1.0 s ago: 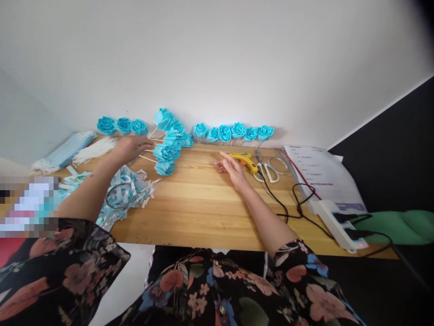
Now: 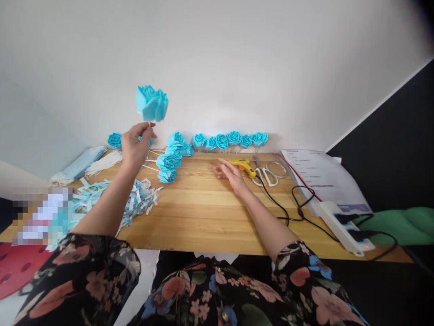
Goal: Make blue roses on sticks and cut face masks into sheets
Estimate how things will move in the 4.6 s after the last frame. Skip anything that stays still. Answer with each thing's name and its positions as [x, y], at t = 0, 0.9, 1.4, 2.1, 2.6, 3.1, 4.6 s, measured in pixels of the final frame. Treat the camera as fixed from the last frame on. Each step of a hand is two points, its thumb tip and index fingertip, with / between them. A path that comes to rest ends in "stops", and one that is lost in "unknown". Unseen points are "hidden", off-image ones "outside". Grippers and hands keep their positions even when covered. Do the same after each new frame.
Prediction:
blue rose on a stick: [152, 104] [223, 163] [215, 167] [211, 160] [207, 160] [206, 158] [212, 163]
left hand: [149, 130]/[155, 134] [217, 167]/[215, 155] [206, 171]/[206, 160] [205, 169]/[202, 154] [201, 165]/[194, 160] [199, 166]/[197, 164] [203, 170]/[203, 168]
right hand: [222, 165]/[217, 158] [228, 171]/[229, 140] [219, 174]/[219, 147] [246, 158]/[246, 154] [244, 166]/[248, 168] [246, 164]/[249, 164] [218, 171]/[220, 177]

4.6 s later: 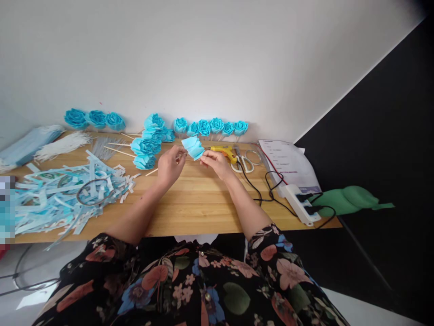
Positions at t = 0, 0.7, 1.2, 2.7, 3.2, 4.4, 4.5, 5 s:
left hand: [184, 156]/[184, 153] [192, 156]/[187, 159] [187, 155]/[185, 159] [192, 158]/[188, 163] [194, 159]/[189, 165] [194, 159]/[189, 165] [195, 159]/[189, 165] [191, 158]/[186, 163]
right hand: [200, 157]/[201, 163] [198, 158]/[199, 163] [197, 158]/[200, 164] [196, 157]/[198, 145] [198, 157]/[197, 147] [199, 157]/[198, 144] [198, 157]/[198, 144] [205, 151]/[204, 137]

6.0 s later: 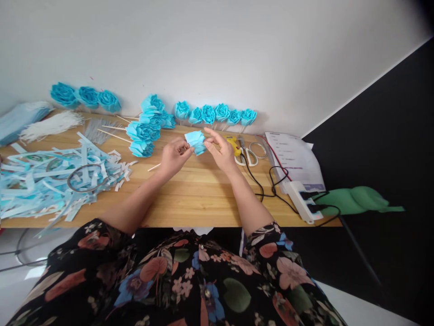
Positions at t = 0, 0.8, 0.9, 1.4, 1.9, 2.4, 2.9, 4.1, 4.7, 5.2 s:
right hand: [204, 143]/[202, 129] [203, 143]/[203, 128] [208, 139]/[209, 123] [199, 147]/[199, 131] [206, 141]/[207, 126] [200, 146]/[203, 128] [205, 142]/[205, 128] [202, 144]/[212, 121] [205, 141]/[207, 126] [201, 146]/[202, 132]

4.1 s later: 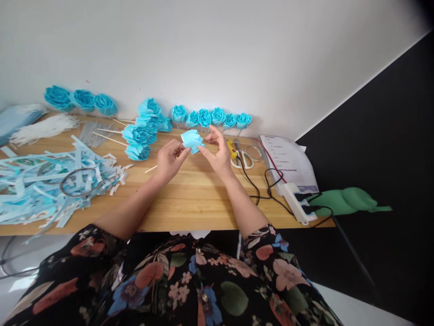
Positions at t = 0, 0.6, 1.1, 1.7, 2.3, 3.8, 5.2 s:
right hand: [198, 147]/[208, 125] [201, 144]/[204, 129] [197, 149]/[199, 135] [197, 149]/[200, 138] [199, 146]/[199, 146] [195, 150]/[198, 133] [196, 148]/[197, 135]

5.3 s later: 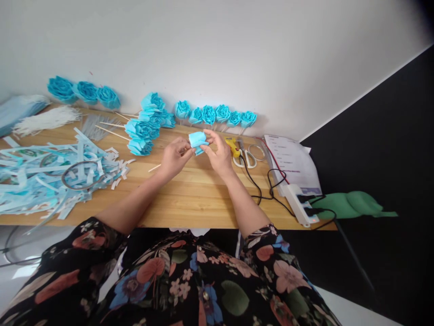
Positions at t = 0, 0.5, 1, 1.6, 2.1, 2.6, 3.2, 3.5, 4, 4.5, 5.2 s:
right hand: [201, 144]/[202, 131] [201, 144]/[204, 128] [199, 147]/[202, 130] [203, 143]/[207, 127] [197, 147]/[202, 130] [208, 140]/[208, 129] [199, 146]/[201, 132] [197, 147]/[201, 130] [214, 136]/[220, 122] [199, 145]/[200, 132] [203, 142]/[204, 131]

